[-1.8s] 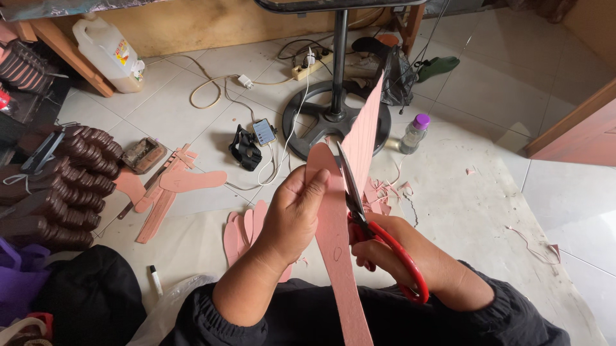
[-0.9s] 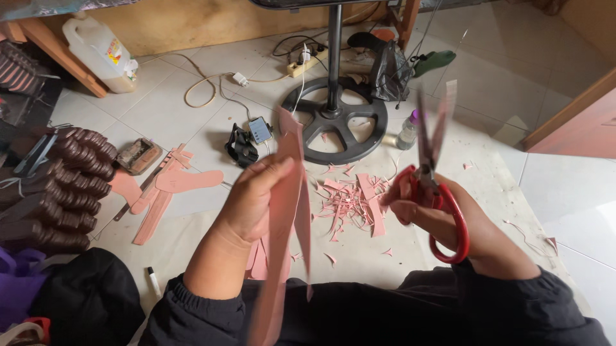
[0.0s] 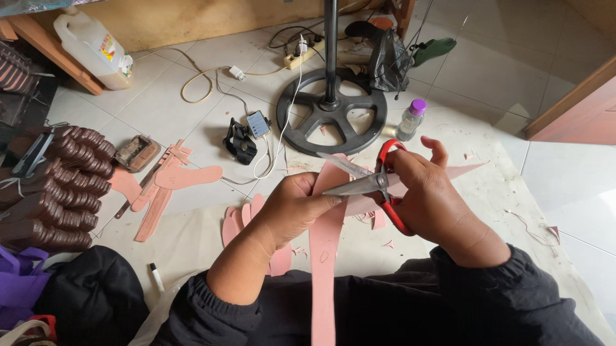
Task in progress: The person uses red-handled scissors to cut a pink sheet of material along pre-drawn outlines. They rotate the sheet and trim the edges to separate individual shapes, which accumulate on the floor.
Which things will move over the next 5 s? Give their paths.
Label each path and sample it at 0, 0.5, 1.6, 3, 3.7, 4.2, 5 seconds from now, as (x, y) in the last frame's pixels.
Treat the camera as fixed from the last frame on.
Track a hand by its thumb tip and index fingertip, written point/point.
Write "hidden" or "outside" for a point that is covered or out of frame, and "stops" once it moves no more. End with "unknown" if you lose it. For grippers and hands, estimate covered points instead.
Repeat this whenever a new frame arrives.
red-handled scissors: (379, 183) (378, 196) (392, 190) (355, 213) (355, 211) (350, 211) (349, 212)
pink sheet with drawn outlines: (404, 187) (411, 191) (337, 203) (373, 125) (389, 140) (333, 144) (317, 139)
pink paddle-shaped cutout: (325, 245) (310, 258) (304, 220) (330, 231) (327, 235) (315, 223) (326, 221)
left hand: (341, 196)/(345, 193) (335, 204)/(349, 207) (295, 160)/(304, 161) (317, 169)/(336, 172) (304, 172)/(311, 193) (280, 163)/(295, 161) (296, 179)/(294, 165)
right hand: (376, 196)/(383, 171) (385, 207)/(384, 184) (367, 216)/(377, 205) (346, 219)/(337, 244) (341, 221)/(345, 233) (353, 206)/(346, 253) (335, 224)/(351, 249)

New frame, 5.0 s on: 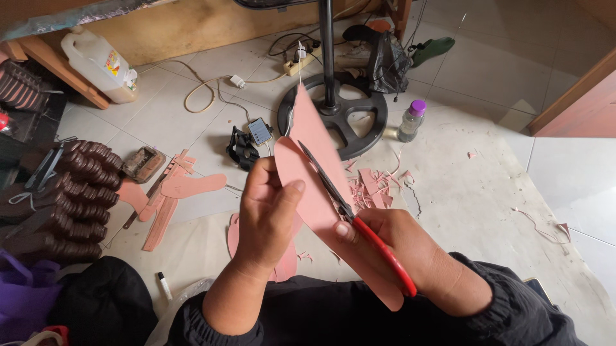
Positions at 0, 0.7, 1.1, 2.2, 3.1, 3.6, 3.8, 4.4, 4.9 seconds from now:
red-handled scissors: (350, 215) (341, 221) (337, 220) (345, 217) (341, 219) (342, 221) (343, 221) (340, 219) (345, 217)
pink sheet with drawn outlines: (316, 144) (334, 151) (343, 141) (328, 130) (332, 141) (351, 137) (359, 136) (362, 137) (375, 135)
pink paddle-shaped cutout: (327, 226) (321, 231) (317, 230) (332, 250) (327, 261) (332, 264) (333, 263) (329, 264) (337, 263)
left hand: (296, 185)/(294, 171) (274, 154)/(290, 161) (272, 149)/(292, 160) (313, 184)/(323, 178) (307, 193)/(318, 186) (311, 196)/(323, 185) (313, 196)/(325, 186) (309, 194)/(320, 182) (317, 197)/(329, 188)
right hand: (337, 228)/(354, 252) (328, 234)/(358, 255) (322, 236)/(353, 254) (340, 232)/(344, 248) (343, 227)/(357, 262) (342, 227)/(349, 260) (344, 227)/(348, 258) (339, 224)/(351, 258) (341, 226)/(334, 243)

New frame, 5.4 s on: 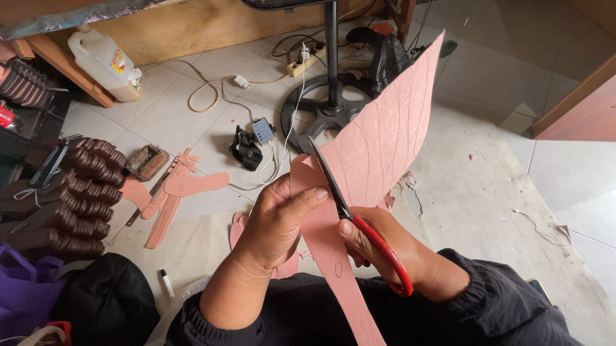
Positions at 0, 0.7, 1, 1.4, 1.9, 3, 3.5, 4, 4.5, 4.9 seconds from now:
red-handled scissors: (346, 214) (354, 209) (389, 196) (418, 207) (419, 200) (433, 142) (421, 146) (435, 144) (518, 123) (433, 144)
pink sheet with drawn outlines: (383, 135) (382, 151) (349, 228) (349, 228) (349, 228) (387, 184) (408, 224) (405, 233) (387, 139) (329, 44)
pink paddle-shaped cutout: (335, 261) (315, 263) (328, 214) (284, 199) (247, 247) stops
left hand: (317, 193)/(329, 181) (312, 189)/(327, 177) (311, 180)/(324, 169) (293, 175)/(301, 164) (272, 234)/(244, 219) (332, 180)/(327, 181) (354, 171)/(362, 136) (353, 175)/(337, 167) (323, 130)/(329, 129) (282, 113)/(279, 108)
right hand: (341, 221)/(345, 249) (359, 208)/(364, 253) (396, 189)/(388, 238) (424, 205)/(418, 251) (420, 200)/(420, 240) (401, 156)/(416, 144) (385, 166)/(396, 158) (396, 166)/(409, 160) (469, 119)/(497, 115) (400, 149)/(398, 146)

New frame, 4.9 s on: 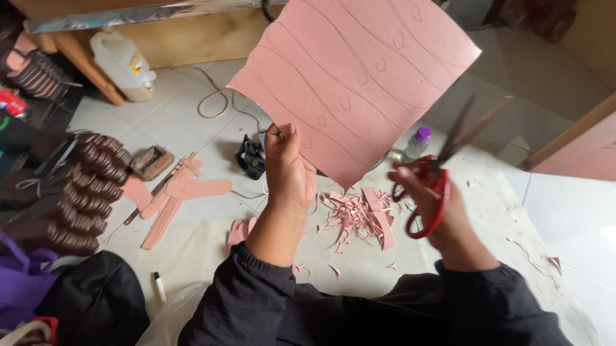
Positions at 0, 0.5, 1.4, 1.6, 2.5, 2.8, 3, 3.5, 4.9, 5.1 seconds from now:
red-handled scissors: (435, 169) (444, 165) (394, 194) (395, 192) (405, 189) (406, 188) (408, 187) (409, 195) stops
pink sheet with drawn outlines: (354, 72) (408, 82) (331, 73) (326, 76) (320, 94) (313, 91) (309, 90) (302, 96) (373, 90) (374, 88)
left hand: (294, 127)/(291, 123) (360, 172)/(367, 158) (352, 152)/(356, 145) (356, 155)/(363, 148) (371, 165)/(382, 165) (370, 163)/(381, 162) (368, 164)/(379, 161) (363, 163)/(372, 154) (373, 168)/(378, 155) (373, 166)/(376, 152)
right hand: (403, 172)/(402, 168) (402, 173)/(402, 169) (367, 204)/(379, 212) (368, 204)/(380, 210) (389, 189)/(378, 202) (389, 190)/(379, 204) (390, 192)/(383, 206) (388, 198)/(396, 217) (392, 204)/(403, 222) (396, 201)/(407, 225)

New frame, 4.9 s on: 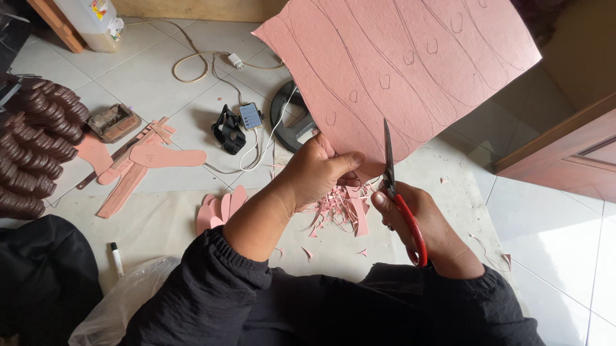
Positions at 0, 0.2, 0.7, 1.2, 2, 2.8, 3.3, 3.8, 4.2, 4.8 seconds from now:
red-handled scissors: (391, 187) (391, 188) (393, 187) (393, 187) (377, 195) (377, 193) (378, 193) (371, 191) (361, 195) (357, 195)
pink sheet with drawn outlines: (395, 67) (398, 65) (406, 65) (406, 67) (430, 76) (415, 75) (410, 73) (420, 84) (421, 95) (420, 101)
left hand: (360, 155)/(366, 142) (360, 153)/(365, 140) (362, 154)/(369, 144) (358, 152)/(362, 141) (339, 121)/(337, 122) (339, 123)/(337, 123) (339, 122)/(335, 123) (344, 126)/(342, 119) (335, 123)/(329, 141) (341, 130)/(332, 138)
right hand: (374, 193)/(381, 212) (378, 190)/(384, 214) (376, 191)/(387, 217) (374, 194)/(389, 218) (357, 200)/(365, 216) (361, 192)/(374, 226) (356, 195)/(375, 225) (369, 193)/(369, 231) (350, 194)/(349, 228) (360, 189)/(343, 228)

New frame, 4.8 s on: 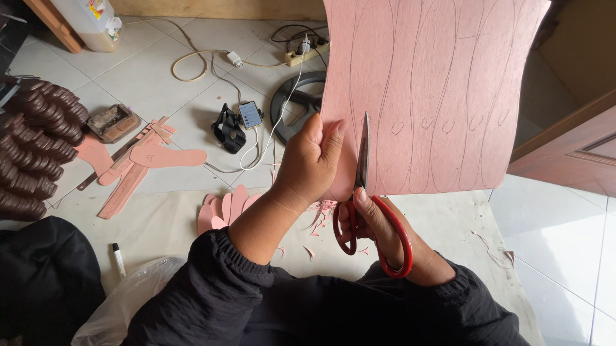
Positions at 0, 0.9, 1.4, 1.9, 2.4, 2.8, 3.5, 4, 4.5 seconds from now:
red-handled scissors: (361, 192) (365, 191) (366, 190) (352, 191) (358, 185) (364, 186) (369, 184) stops
pink sheet with drawn outlines: (424, 96) (424, 94) (421, 90) (397, 100) (412, 104) (420, 99) (428, 93) (431, 99) (446, 117)
left hand: (343, 127)/(335, 135) (341, 124)/(334, 136) (341, 122)/(332, 135) (337, 126)/(326, 131) (341, 129)/(328, 145) (345, 132)/(339, 142) (347, 130)/(338, 141) (354, 137)/(341, 148) (356, 147)/(348, 159)
right hand: (364, 187)/(346, 227) (352, 191)/(368, 232) (351, 191)/(368, 229) (353, 188)/(341, 238) (359, 183)/(345, 222) (360, 184)/(350, 221) (357, 183)/(363, 220) (360, 184)/(363, 221) (363, 181)/(358, 220)

